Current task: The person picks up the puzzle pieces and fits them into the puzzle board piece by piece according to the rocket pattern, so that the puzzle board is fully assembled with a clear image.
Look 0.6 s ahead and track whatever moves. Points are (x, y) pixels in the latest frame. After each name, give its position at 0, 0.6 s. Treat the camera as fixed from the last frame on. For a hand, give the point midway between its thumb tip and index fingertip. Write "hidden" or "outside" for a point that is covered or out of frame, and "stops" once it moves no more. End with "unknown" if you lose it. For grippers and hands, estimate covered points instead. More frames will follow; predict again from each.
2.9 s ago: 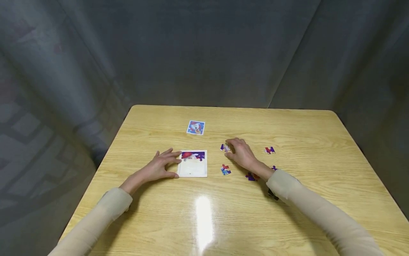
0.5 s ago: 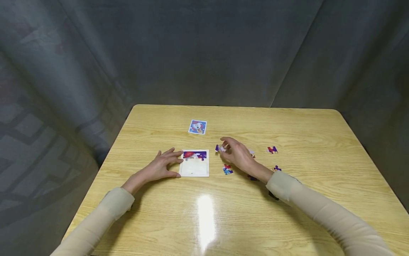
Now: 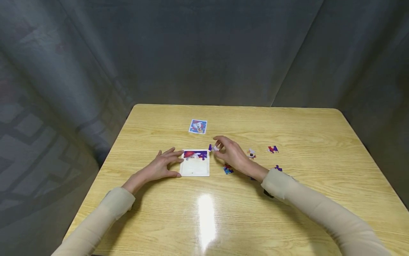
white and purple edge puzzle piece: (213, 148) (204, 151)
right hand: (216, 146) (206, 149)

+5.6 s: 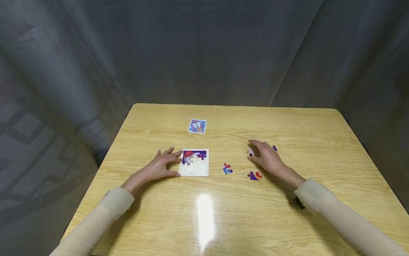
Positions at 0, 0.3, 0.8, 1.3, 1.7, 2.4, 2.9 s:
white puzzle piece with dark rocket window: (251, 153) (251, 153) (251, 153) (250, 153) (250, 154) (248, 152) (239, 150)
right hand: (252, 150) (253, 152) (253, 152) (253, 152) (252, 152) (250, 151) (240, 149)

